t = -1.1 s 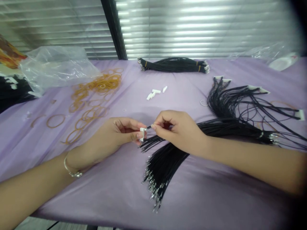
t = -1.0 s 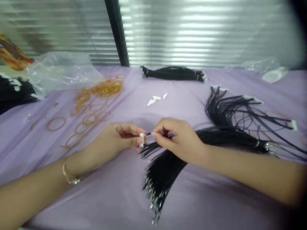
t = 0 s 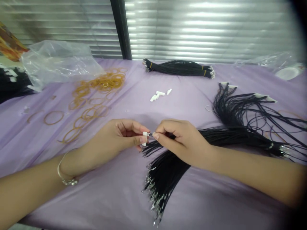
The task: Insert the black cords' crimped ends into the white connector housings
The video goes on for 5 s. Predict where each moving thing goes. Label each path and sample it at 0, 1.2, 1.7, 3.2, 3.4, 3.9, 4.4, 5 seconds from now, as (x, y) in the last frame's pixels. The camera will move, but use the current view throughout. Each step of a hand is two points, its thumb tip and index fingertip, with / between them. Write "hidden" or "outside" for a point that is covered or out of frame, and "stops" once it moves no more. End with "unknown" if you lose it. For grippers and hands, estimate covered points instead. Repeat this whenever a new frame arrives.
small bunch of black cords: (151, 135) (151, 138) (153, 134) (153, 142) (152, 140) (156, 134) (155, 137) (154, 139)
left hand: (150, 139)/(151, 136) (150, 144)/(151, 142) (148, 134)/(147, 131) (150, 143)/(149, 141) (150, 141)/(151, 140) (149, 132)/(146, 134) (149, 134)/(148, 132) (150, 138)/(150, 140)
right hand: (156, 135)/(159, 142) (154, 140)/(155, 142) (160, 149)/(158, 151) (160, 153)/(161, 155) (159, 150)/(160, 154) (159, 164)/(165, 167) (160, 157)/(157, 161) (165, 149)/(167, 154)

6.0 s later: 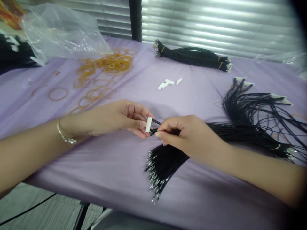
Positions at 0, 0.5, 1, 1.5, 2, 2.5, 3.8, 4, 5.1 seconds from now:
white connector housing: (149, 125) (151, 125) (153, 121) (147, 111) (147, 113) (148, 114) (146, 117) (146, 118) (146, 120)
small bunch of black cords: (156, 127) (156, 126) (158, 124) (160, 115) (157, 116) (157, 117) (159, 119) (159, 121) (158, 124)
left hand: (150, 128)/(157, 127) (151, 128)/(158, 122) (155, 127)/(160, 131) (152, 113)/(157, 114) (152, 113)/(153, 116) (153, 117)/(153, 117) (152, 119)/(154, 121) (151, 122)/(155, 123) (151, 123)/(153, 124)
right hand: (161, 134)/(162, 141) (157, 132)/(158, 140) (159, 131)/(158, 135) (166, 133)/(157, 123) (163, 134)/(161, 137) (164, 127)/(162, 129) (168, 117)/(168, 119) (170, 118)/(172, 121) (169, 122)/(168, 127)

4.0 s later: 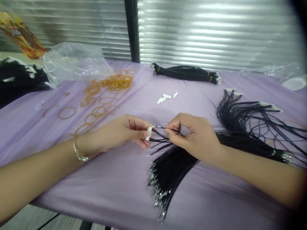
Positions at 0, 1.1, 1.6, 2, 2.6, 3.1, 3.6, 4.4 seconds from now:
white connector housing: (149, 134) (149, 135) (149, 140) (151, 140) (149, 136) (149, 139) (149, 139) (149, 135)
small bunch of black cords: (161, 135) (160, 138) (159, 142) (158, 142) (159, 139) (157, 141) (157, 141) (155, 136)
left hand: (153, 137)/(157, 138) (153, 138)/(155, 139) (154, 142)/(158, 144) (155, 143)/(159, 146) (154, 136)/(157, 142) (156, 137)/(157, 141) (155, 139)/(157, 142) (153, 135)/(157, 136)
right hand: (170, 133)/(172, 135) (170, 136)/(169, 141) (165, 138)/(165, 142) (165, 141)/(165, 145) (165, 138)/(164, 140) (163, 140)/(163, 143) (164, 140)/(164, 144) (160, 149)/(159, 150)

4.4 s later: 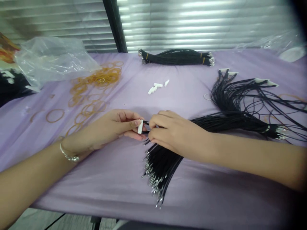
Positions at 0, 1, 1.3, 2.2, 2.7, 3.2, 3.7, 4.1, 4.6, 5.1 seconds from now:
left hand: (145, 126)/(149, 127) (144, 125)/(147, 128) (147, 127)/(147, 132) (143, 124)/(145, 124) (145, 123)/(146, 126) (144, 122)/(144, 126) (142, 121)/(143, 125) (145, 120)/(144, 126) (144, 119)/(144, 125) (141, 121)/(143, 125)
right hand: (152, 139)/(153, 140) (155, 127)/(155, 125) (150, 127)/(152, 126) (151, 132)/(151, 131) (150, 135)/(152, 134) (149, 136)/(152, 134) (151, 137)/(152, 137) (153, 135)/(150, 135) (152, 133)/(149, 130) (156, 128)/(160, 131)

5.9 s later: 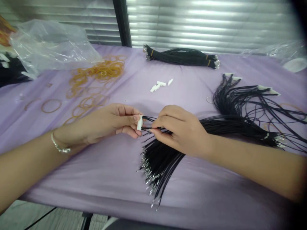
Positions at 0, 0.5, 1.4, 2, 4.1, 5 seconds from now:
white connector housing: (140, 123) (140, 120) (143, 121) (145, 122) hidden (258, 83)
white connector housing: (161, 84) (161, 84) (161, 84) (161, 84) (161, 84) (148, 118)
small bunch of black cords: (149, 123) (149, 120) (150, 119) (157, 119) outside (236, 96)
left hand: (143, 121)/(146, 125) (142, 118)/(144, 120) (146, 124)/(149, 116) (145, 121)/(151, 111) (151, 153)/(162, 136) (145, 123)/(144, 120)
right hand: (154, 129)/(155, 130) (157, 126)/(154, 127) (156, 128)/(155, 127) (156, 136)/(149, 108) (262, 81)/(290, 73) (147, 123)/(147, 128)

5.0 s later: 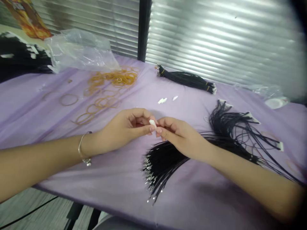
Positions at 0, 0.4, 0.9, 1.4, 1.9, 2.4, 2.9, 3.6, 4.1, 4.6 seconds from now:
black cord with crimped end: hidden (156, 146) (157, 132) (158, 125) (159, 130) (158, 133) (156, 133) (156, 132) (155, 134) (153, 133)
left hand: (157, 128)/(155, 126) (155, 122)/(156, 122) (150, 131)/(153, 131) (156, 124)/(153, 127) (154, 129)/(151, 133) (155, 132)/(152, 136) (155, 132)/(153, 136) (155, 132)/(154, 137) (156, 135)/(154, 138) (154, 135)/(153, 137)
right hand: (156, 128)/(154, 133) (159, 149)/(161, 149) (161, 132)/(160, 136) (161, 128)/(161, 131) (163, 133)/(164, 135) (163, 136)/(164, 137) (161, 134)/(159, 137) (161, 134)/(159, 136) (160, 136)/(159, 139) (157, 134)/(154, 139)

